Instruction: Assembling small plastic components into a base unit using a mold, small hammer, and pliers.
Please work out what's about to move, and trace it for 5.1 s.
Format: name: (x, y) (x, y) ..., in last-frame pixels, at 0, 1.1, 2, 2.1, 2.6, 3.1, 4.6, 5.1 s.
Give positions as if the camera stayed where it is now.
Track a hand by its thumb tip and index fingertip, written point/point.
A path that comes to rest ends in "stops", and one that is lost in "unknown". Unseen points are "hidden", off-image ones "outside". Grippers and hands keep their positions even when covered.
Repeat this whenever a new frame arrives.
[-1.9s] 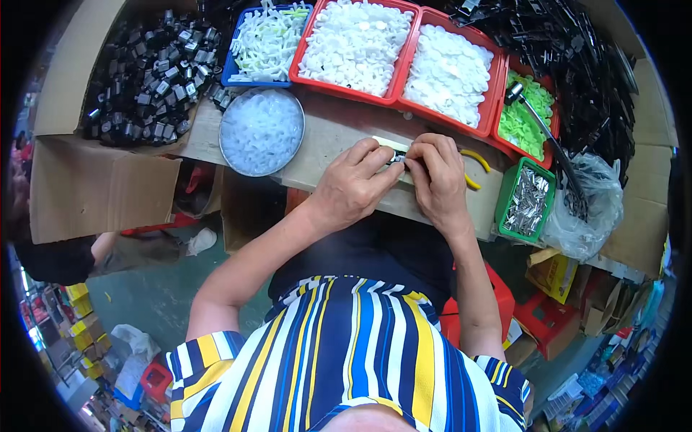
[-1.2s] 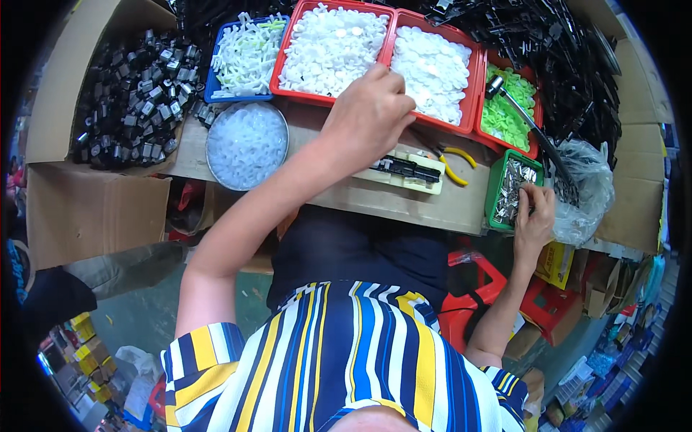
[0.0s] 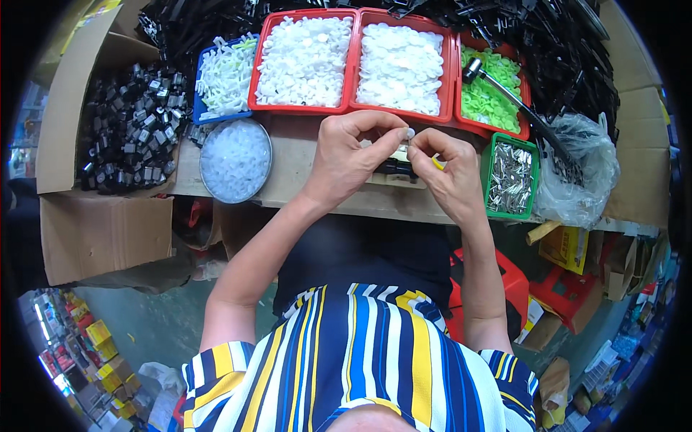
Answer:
black plastic base unit: (391, 167) (391, 167) (376, 162) (376, 162) (383, 165) stops
small white plastic gear: (409, 134) (390, 161) (371, 163) (371, 163) hidden hidden hidden hidden
small metal pin: (411, 144) (394, 161) hidden hidden hidden hidden hidden hidden
small green plastic gear: hidden hidden hidden hidden hidden hidden (435, 137) (425, 148)
left hand: (400, 134)/(403, 129) (381, 168)/(384, 158) (366, 191)/(374, 173) (366, 191)/(373, 173) (370, 186)/(372, 180) (465, 118)/(465, 113) (424, 146)/(432, 138) (415, 161)/(417, 149)
right hand: (412, 149)/(414, 153) (396, 165)/(401, 158) (386, 169)/(388, 164) (386, 170)/(386, 165) (455, 162)/(455, 152) (517, 176)/(519, 174) (438, 148)/(444, 139) (433, 154)/(436, 142)

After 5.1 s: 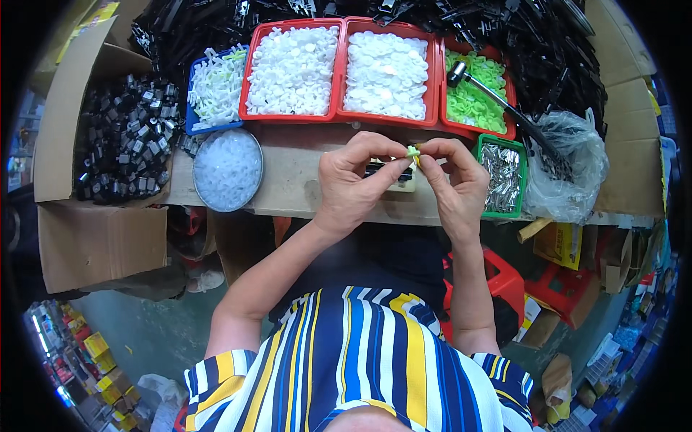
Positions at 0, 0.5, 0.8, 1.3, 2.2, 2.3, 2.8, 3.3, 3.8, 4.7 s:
small green plastic gear: (413, 152) (407, 165) (393, 168) (379, 165) (373, 171) (368, 170) (370, 167) hidden hidden hidden
small white plastic lever: hidden hidden hidden hidden hidden hidden hidden hidden (216, 52) (204, 45)
left hand: (403, 165)/(405, 153) (401, 178)/(402, 154) (396, 185)/(399, 157) (374, 184)/(370, 157) (368, 191)/(373, 178) (362, 191)/(368, 179) (355, 192)/(362, 177) (278, 137)/(271, 129) (216, 51)/(209, 44) (194, 31)/(203, 29)
right hand: (422, 158)/(424, 145) (418, 168)/(423, 160) (404, 172)/(407, 163) (389, 173)/(390, 169) (392, 182)/(385, 169) (388, 185)/(383, 176) (556, 173)/(555, 171) (553, 161)/(559, 155) (569, 170)/(567, 165) (562, 181)/(558, 172)

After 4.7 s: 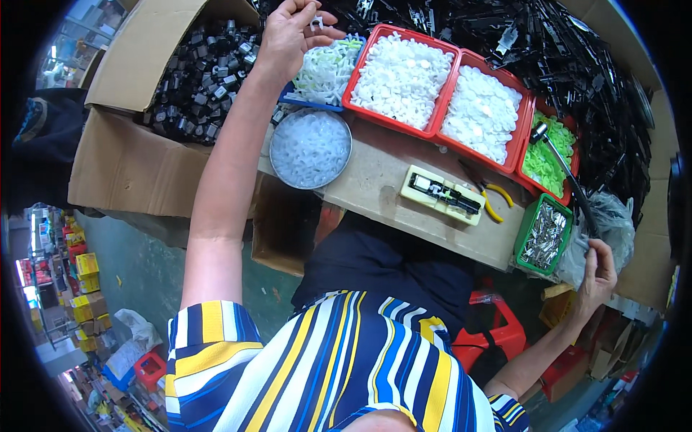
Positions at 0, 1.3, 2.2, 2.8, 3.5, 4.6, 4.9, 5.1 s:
small white plastic lever: (317, 22) hidden (427, 185) (435, 191) (444, 189) hidden hidden hidden
thin gray metal strip: hidden (509, 213) (448, 201) (448, 199) (463, 200) stops
left hand: (312, 5)/(320, 6) (331, 147)/(333, 141) (419, 191)/(422, 182) (429, 196)/(435, 186) (434, 194)/(443, 177) (450, 200)/(453, 194) stops
right hand: (592, 252)/(591, 243) (513, 223)/(514, 208) (461, 213)/(470, 204) (455, 215)/(465, 204) (477, 217)/(485, 207) (466, 212)/(473, 204) (479, 210)/(484, 202) (555, 174)/(559, 162)

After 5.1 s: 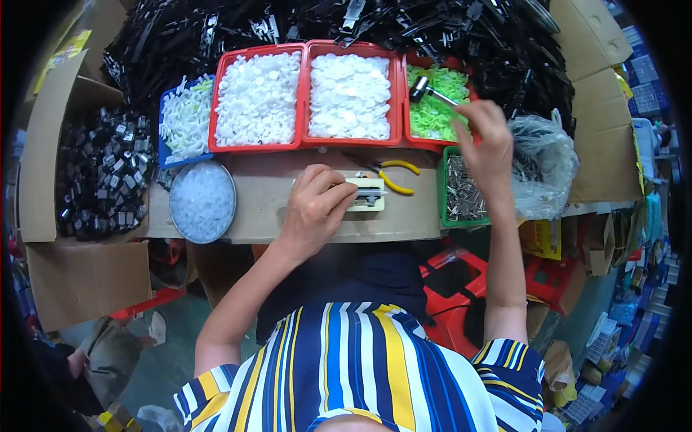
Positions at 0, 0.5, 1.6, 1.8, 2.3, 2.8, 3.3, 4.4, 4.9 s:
small hammer with black handle: (471, 116) (471, 116) (471, 116) (471, 116) (471, 116) (474, 114) (470, 152) (441, 199) (364, 205)
black plastic cover: hidden (489, 78) (354, 185) (338, 191) (339, 191) (350, 191) (350, 192) (342, 189) (344, 188)
left hand: (349, 196)/(350, 189) (353, 187)/(357, 170) (287, 168)/(289, 153) (284, 173)/(286, 161) (296, 179)/(297, 167) (343, 205)/(344, 184) (340, 202)/(345, 184) (348, 223)/(349, 200) (347, 231)/(351, 205)
right hand: (459, 123)/(458, 110) (492, 91)/(492, 71) (361, 198)/(362, 175) (347, 203)/(345, 181) (345, 201)/(343, 181) (451, 114)/(454, 99) (460, 145)/(457, 124) (423, 204)/(422, 170) (373, 209)/(361, 181)

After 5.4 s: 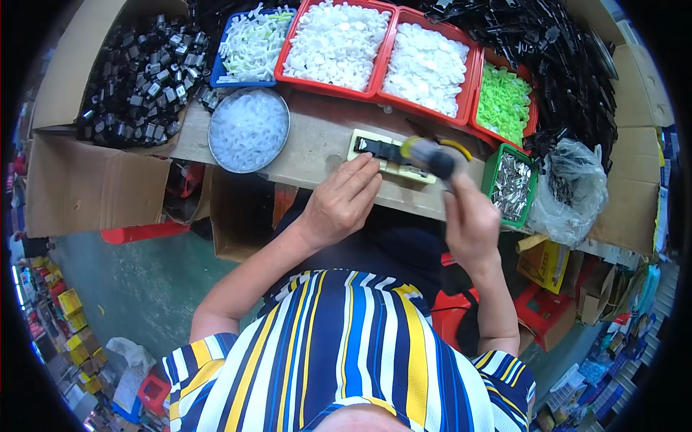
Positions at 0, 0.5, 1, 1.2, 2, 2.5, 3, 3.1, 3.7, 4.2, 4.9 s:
small hammer with black handle: (452, 192) (464, 194) (487, 164) (521, 121) (519, 133) stops
yellow-handled pliers: (444, 148) (444, 148) (444, 148) (444, 148) (445, 151) (470, 168) (459, 172) (452, 175) (451, 201) (447, 157) (409, 192)
black plastic base unit: (394, 157) (394, 157) (394, 157) (394, 157) (384, 143) (389, 147) (401, 167) (391, 169) (383, 212) (263, 217) (349, 189)
black plastic cover: (394, 153) (395, 154) (394, 156) (404, 158) (385, 141) (391, 145) (402, 165) (392, 167) (385, 212) (263, 217) (349, 188)
left hand: (369, 188)/(377, 175) (392, 176)/(399, 161) (393, 176)/(400, 160) (392, 166)/(408, 144) (390, 159)/(393, 131) (391, 157)/(399, 133) (405, 179)/(409, 150) (411, 178)/(413, 166) (393, 187)/(393, 224) (277, 221)/(267, 223) (364, 201)/(371, 185)
right hand: (436, 193)/(439, 166) (462, 198)/(466, 177) (484, 162)/(487, 145) (514, 114)/(518, 106) (448, 169)/(449, 155) (470, 179)/(468, 170) (460, 187)/(461, 181) (456, 190)/(457, 184) (450, 212)/(455, 208) (454, 170)/(453, 160) (426, 213)/(417, 190)

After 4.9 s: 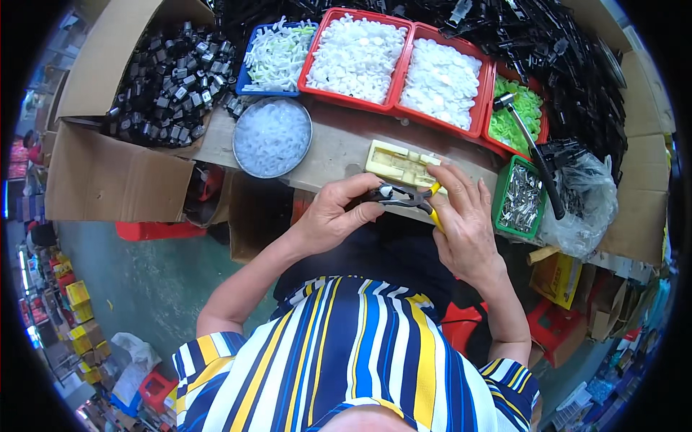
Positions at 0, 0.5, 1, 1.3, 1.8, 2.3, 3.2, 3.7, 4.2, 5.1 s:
yellow-handled pliers: (425, 201) (429, 201) (456, 159) stops
black plastic base unit: hidden hidden hidden hidden hidden (454, 20) (417, 158) (428, 158) (409, 165) (407, 165)
small shiny gray cap: hidden hidden hidden hidden hidden hidden (213, 68) (282, 94) (334, 122) (369, 144)
left hand: (381, 208)/(389, 193) (366, 213)/(365, 203) (334, 213)/(331, 200) (373, 193)/(375, 180) (234, 106)/(232, 101) (225, 92)/(217, 77) (208, 72)/(212, 59) (274, 101)/(283, 80) (324, 127)/(328, 110) (360, 142)/(366, 131)
right hand: (441, 222)/(433, 200) (445, 215)/(442, 200) (467, 175)/(467, 152) (431, 46)/(423, 38) outside (441, 19)/(451, 22) (427, 160)/(423, 151) (434, 175)/(430, 158) (421, 186)/(418, 178) (417, 185)/(417, 175)

